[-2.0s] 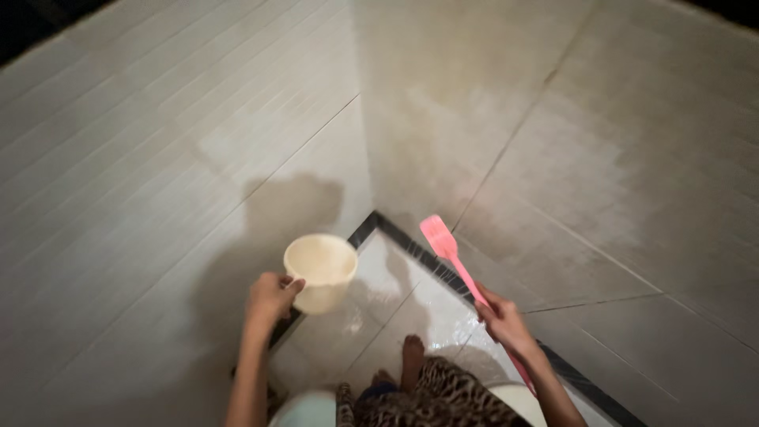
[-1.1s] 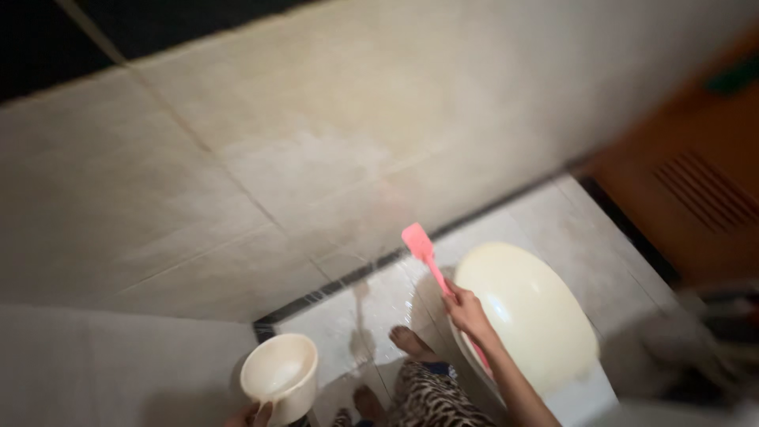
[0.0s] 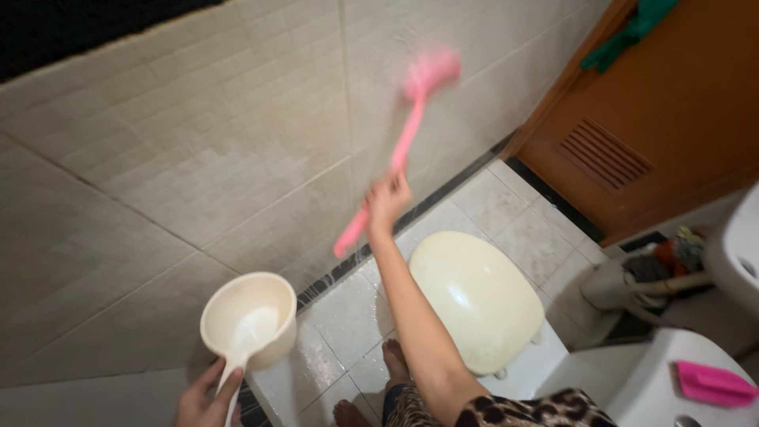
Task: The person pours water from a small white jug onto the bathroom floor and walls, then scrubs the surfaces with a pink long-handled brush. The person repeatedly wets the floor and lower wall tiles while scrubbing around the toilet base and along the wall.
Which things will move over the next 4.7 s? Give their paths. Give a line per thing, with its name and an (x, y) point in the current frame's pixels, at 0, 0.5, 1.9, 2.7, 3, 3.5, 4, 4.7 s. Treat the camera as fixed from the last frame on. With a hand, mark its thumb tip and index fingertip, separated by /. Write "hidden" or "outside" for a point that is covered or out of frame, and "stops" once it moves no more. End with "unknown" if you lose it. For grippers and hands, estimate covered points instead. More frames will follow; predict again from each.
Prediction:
small white plastic jug with handle: (250, 320) (219, 329) (210, 339) (270, 278) (351, 233) (482, 261) (510, 290) (511, 288)
pink long-handled brush: (401, 154) (355, 221) (345, 235) (362, 129) (431, 127) (471, 91) (458, 158) (387, 138)
left hand: (239, 375)/(230, 361) (204, 387)/(194, 375) (204, 375)/(191, 370) (264, 326)/(250, 316) (334, 275)/(321, 254) (457, 273)/(462, 250) (474, 290)/(479, 273) (310, 174)/(314, 164)
right hand: (389, 170)/(399, 152) (352, 223)/(360, 207) (342, 250)/(348, 232) (355, 174)/(348, 161) (427, 143)/(410, 150) (467, 124)/(461, 110) (460, 173)/(464, 158) (385, 162)/(370, 177)

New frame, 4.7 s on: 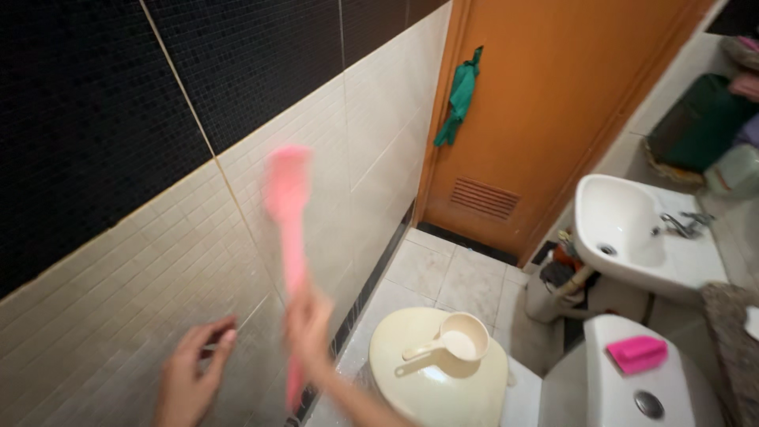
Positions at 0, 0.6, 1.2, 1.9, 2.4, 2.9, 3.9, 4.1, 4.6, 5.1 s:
pink long-handled brush: (294, 270) (237, 319) (287, 251) (288, 334) (320, 239) (336, 201) (355, 276) (363, 215) (360, 257) (330, 214)
left hand: (229, 335)/(231, 322) (162, 364)/(159, 345) (99, 379)/(84, 364) (35, 420)/outside (131, 326)/(101, 295) (214, 270)/(193, 239) (335, 276)/(324, 275) (341, 284)/(331, 285) (359, 290)/(341, 262) (297, 329)/(266, 307)
right hand: (299, 293)/(291, 310) (256, 325)/(254, 323) (286, 263)/(294, 242) (286, 338)/(286, 313) (321, 260)/(311, 259) (341, 223)/(332, 224) (357, 266)/(349, 266) (368, 232)/(358, 235) (363, 255)/(355, 250) (334, 240)/(330, 247)

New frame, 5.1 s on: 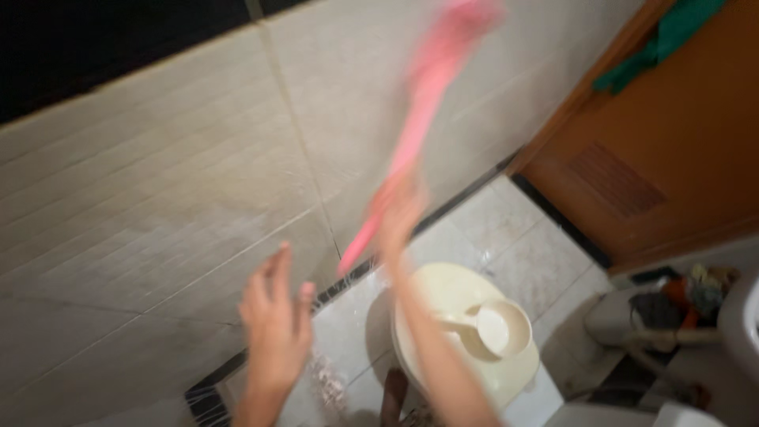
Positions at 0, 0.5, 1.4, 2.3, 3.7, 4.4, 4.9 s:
pink long-handled brush: (406, 148) (139, 354) outside (42, 316) (110, 296) (260, 321) (156, 351)
left hand: (308, 280)/(283, 241) (152, 365)/(123, 342) outside outside (170, 392)/(85, 343) (273, 341)/(265, 298) (170, 371)/(122, 338)
right hand: (397, 185)/(389, 190) (173, 340)/(174, 307) outside (140, 342)/(99, 336) (181, 360)/(178, 322) (258, 343)/(265, 305) (193, 374)/(186, 338)

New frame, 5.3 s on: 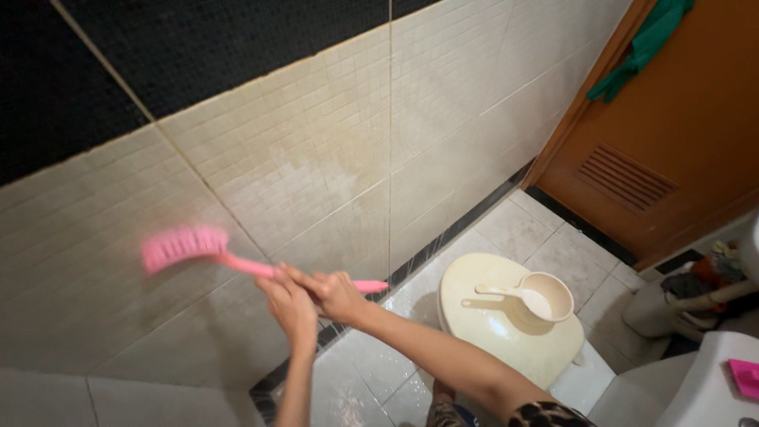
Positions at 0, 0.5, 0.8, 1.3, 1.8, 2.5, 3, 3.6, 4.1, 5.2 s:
pink long-handled brush: (267, 272) (238, 308) (143, 261) (241, 261) (259, 276) (281, 292) (157, 243) (173, 237) (303, 216) (434, 121)
left hand: (280, 261)/(270, 263) (226, 297)/(215, 295) (166, 266)/(162, 257) (230, 251)/(248, 257) (242, 274)/(256, 268) (270, 292)/(283, 291) (179, 247)/(197, 237) (199, 239)/(211, 236) (326, 236)/(314, 219) (443, 130)/(432, 133)
right hand: (294, 286)/(275, 254) (260, 322)/(232, 291) (214, 293)/(184, 255) (270, 273)/(236, 251) (281, 288)/(246, 270) (302, 299)/(270, 290) (220, 260)/(195, 240) (239, 251)/(217, 238) (331, 265)/(330, 256) (423, 177)/(423, 180)

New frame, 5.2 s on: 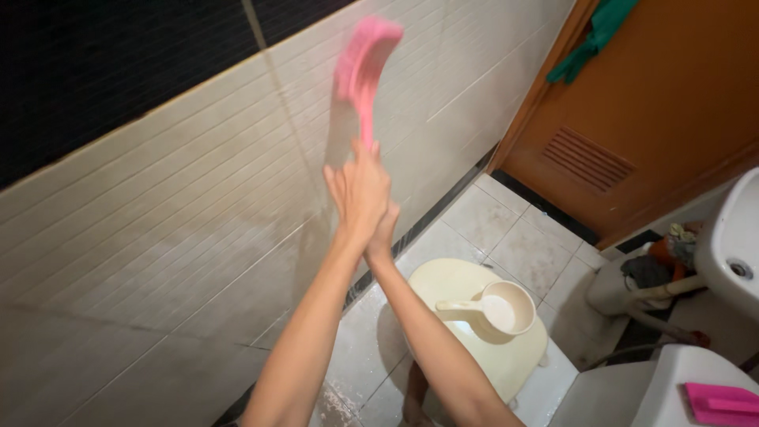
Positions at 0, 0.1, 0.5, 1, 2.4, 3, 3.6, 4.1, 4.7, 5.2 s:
pink long-handled brush: (366, 140) (371, 179) (415, 116) (419, 96) (335, 269) (341, 278) (277, 343) (290, 332) (265, 379) (323, 316)
left hand: (375, 156)/(364, 156) (382, 181)/(372, 176) (426, 125)/(418, 121) (425, 106)/(412, 101) (260, 254)/(268, 253) (265, 307)/(270, 305) (279, 356)/(277, 349) (271, 380)/(269, 360) (272, 388)/(261, 397) (329, 318)/(319, 327)
right hand: (361, 205)/(362, 207) (370, 221)/(375, 214) (410, 170)/(407, 172) (402, 168)/(403, 169) (330, 270)/(339, 256) (344, 279)/(334, 283) (281, 356)/(282, 338) (282, 349)/(287, 331) (408, 330)/(399, 328) (470, 300)/(463, 319)

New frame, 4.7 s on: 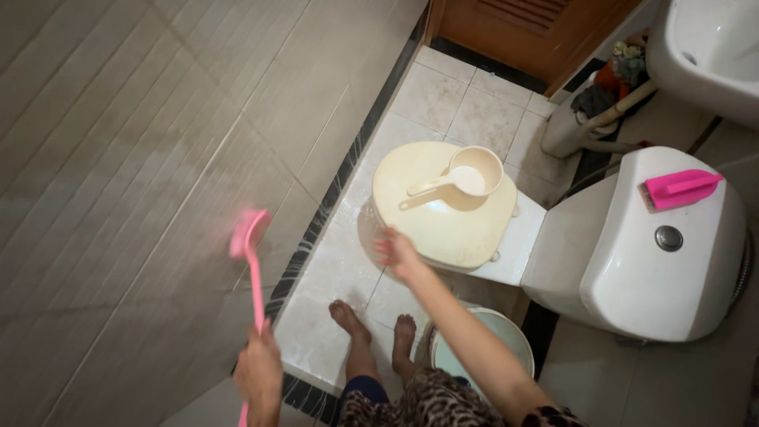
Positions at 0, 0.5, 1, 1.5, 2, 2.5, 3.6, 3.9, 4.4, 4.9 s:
small white plastic jug with handle: (474, 172) (474, 172) (384, 105) (443, 160) (445, 179) (436, 175) (472, 291) (480, 315) (459, 258) (385, 23)
pink long-handled brush: (259, 318) (297, 242) (300, 242) (321, 181) (328, 174) (333, 166) (345, 157) (324, 191) (284, 220) (300, 168)
left hand: (268, 323)/(261, 334) (304, 242)/(298, 254) (308, 248)/(297, 258) (319, 198)/(316, 206) (329, 184)/(327, 187) (333, 176)/(328, 185) (346, 170)/(338, 178) (328, 197)/(314, 204) (288, 233)/(272, 241) (306, 171)/(300, 186)
right hand: (388, 226)/(378, 229) (440, 182)/(438, 202) (372, 163)/(385, 146) (437, 199)/(436, 202) (446, 213)/(440, 216) (443, 214)/(436, 220) (456, 316)/(454, 322) (476, 331)/(459, 336) (451, 294)/(452, 298) (441, 85)/(425, 99)

